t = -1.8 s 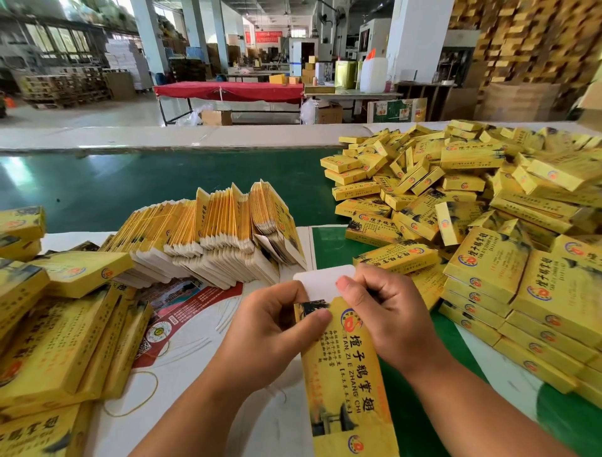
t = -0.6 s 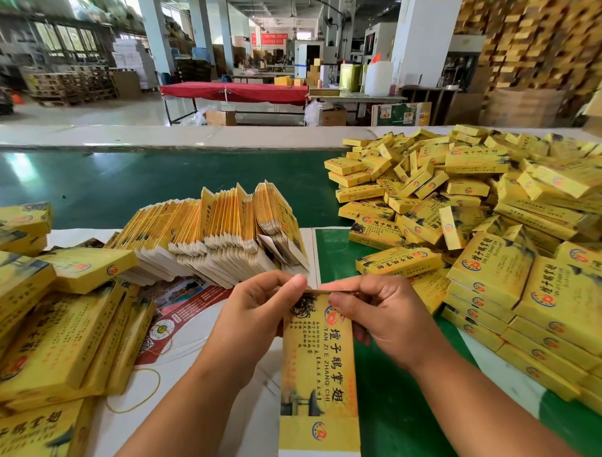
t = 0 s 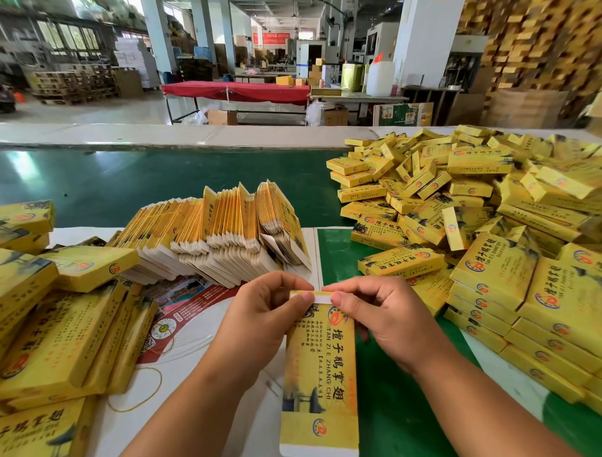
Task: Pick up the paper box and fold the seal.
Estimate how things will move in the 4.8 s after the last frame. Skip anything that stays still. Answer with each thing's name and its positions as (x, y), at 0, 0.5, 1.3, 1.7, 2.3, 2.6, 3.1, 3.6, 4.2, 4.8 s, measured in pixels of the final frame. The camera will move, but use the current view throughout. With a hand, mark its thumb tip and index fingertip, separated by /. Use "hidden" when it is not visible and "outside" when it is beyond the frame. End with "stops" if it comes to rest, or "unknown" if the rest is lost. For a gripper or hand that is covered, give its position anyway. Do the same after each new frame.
yellow printed paper box: (320, 369) (324, 328) (327, 302) (317, 302) (348, 301) (325, 296) (321, 307) (321, 312) (321, 314) (322, 321)
left hand: (311, 294)/(314, 296) (336, 301)/(303, 265) (343, 337)/(319, 264) (340, 328)/(311, 265) (359, 358)/(341, 259) (326, 295)/(327, 275) (314, 295)/(291, 262) (313, 295)/(311, 290) (306, 297)/(299, 244) (308, 290)/(310, 286)
right hand: (333, 293)/(321, 290) (353, 275)/(343, 262) (355, 271)/(344, 275) (342, 275)/(329, 266) (378, 264)/(369, 266) (349, 281)/(331, 299) (341, 285)/(341, 265) (339, 288)/(335, 275) (339, 290)/(342, 248) (348, 281)/(332, 280)

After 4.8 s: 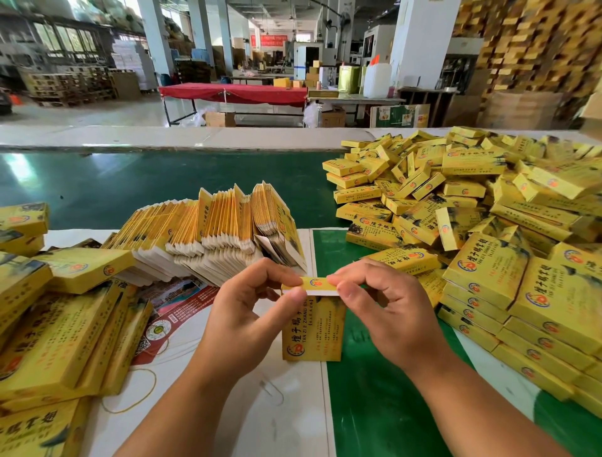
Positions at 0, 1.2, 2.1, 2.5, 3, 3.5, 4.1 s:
yellow printed paper box: (314, 320) (300, 297) (310, 299) (298, 295) (330, 312) (370, 289) outside
left hand: (300, 290)/(302, 286) (335, 313)/(299, 258) (324, 331)/(303, 256) (330, 317)/(287, 238) (312, 290)/(323, 269) (315, 309)/(320, 284) (325, 323)/(321, 301)
right hand: (340, 281)/(325, 280) (324, 281)/(324, 280) (324, 281)/(322, 288) (313, 292)/(308, 271) (341, 286)/(338, 279) (393, 274)/(382, 258) outside

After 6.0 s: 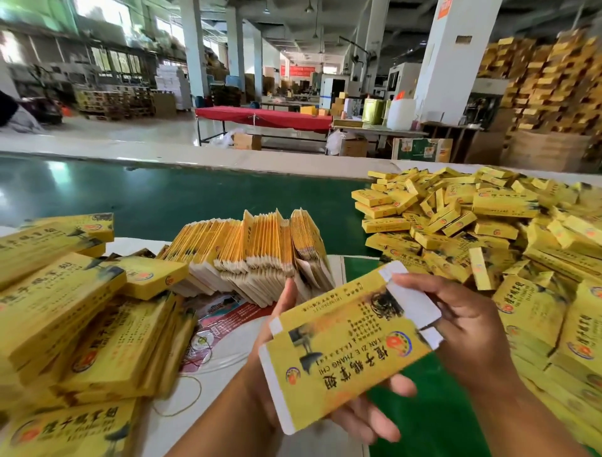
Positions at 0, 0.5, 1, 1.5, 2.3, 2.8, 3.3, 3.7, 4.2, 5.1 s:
yellow printed paper box: hidden (357, 358) (342, 392) (367, 355) (363, 347) (358, 353) (359, 360) (366, 356) (361, 356) (368, 375)

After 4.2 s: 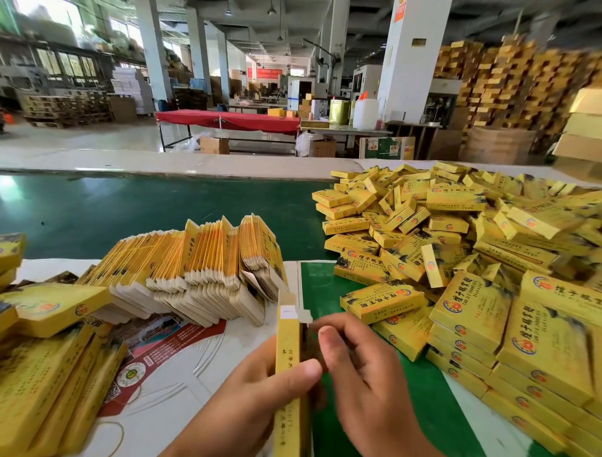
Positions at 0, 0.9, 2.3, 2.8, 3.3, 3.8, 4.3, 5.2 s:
yellow printed paper box: (293, 382) (306, 400) (307, 403) (307, 411) (304, 414) (294, 402) (306, 355) (302, 354)
left hand: (326, 378)/(338, 345) (315, 361)/(302, 329) (295, 350)/(292, 312) (292, 345)/(290, 344) (294, 335)/(296, 347) (314, 347)/(290, 320) (332, 401)/(301, 327) (326, 389)/(295, 313)
right hand: (320, 334)/(306, 335) (323, 329)/(323, 352) (314, 349)/(312, 317) (316, 341)/(315, 335) (321, 330)/(310, 343) (320, 331)/(318, 338) (329, 327)/(327, 343) (301, 341)/(301, 313)

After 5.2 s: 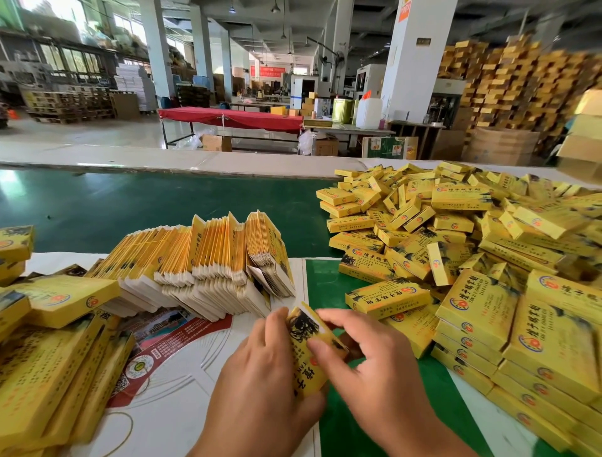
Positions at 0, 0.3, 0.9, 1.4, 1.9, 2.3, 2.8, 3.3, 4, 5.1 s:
yellow printed paper box: (310, 349) (312, 359) (322, 361) (297, 381) (300, 380) (311, 381) (318, 382) (316, 393) (304, 368) (296, 391)
left hand: (335, 384)/(304, 308) (349, 397)/(305, 298) (326, 363)/(320, 337) (316, 349)/(307, 332) (302, 344)/(285, 318) (310, 347)/(297, 348) (300, 342)/(301, 303) (299, 335)/(299, 329) (344, 386)/(313, 322) (310, 340)/(314, 303)
right hand: (311, 336)/(310, 308) (309, 335)/(304, 309) (335, 340)/(329, 359) (333, 353)/(340, 313) (326, 343)/(337, 311) (327, 344)/(335, 352) (329, 339)/(330, 296) (334, 337)/(323, 327) (321, 327)/(321, 327) (322, 337)/(313, 319)

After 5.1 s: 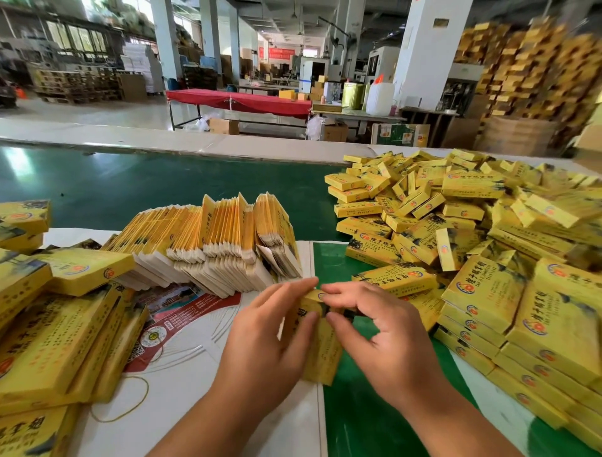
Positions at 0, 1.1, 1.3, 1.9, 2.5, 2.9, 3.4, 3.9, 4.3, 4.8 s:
yellow printed paper box: (318, 337) outside (601, 264) (551, 269) stops
yellow printed paper box: hidden hidden hidden hidden (277, 237) (330, 204) (322, 354) (333, 326) (343, 364) (323, 382)
left hand: (318, 315)/(323, 280) (302, 309)/(302, 299) (313, 314)/(313, 308) (280, 298)/(280, 301) (277, 295)/(277, 304) (261, 281)/(269, 294) (296, 332)/(327, 329) (314, 333)/(333, 313) (332, 324)/(377, 343) (351, 374)/(363, 379)
right hand: (330, 312)/(322, 295) outside outside (335, 273)/(338, 254) (299, 260)/(299, 269) (372, 219)/(376, 240) (373, 308)/(379, 302) (380, 300)/(362, 281) (356, 306)/(364, 310) (355, 330)/(342, 345)

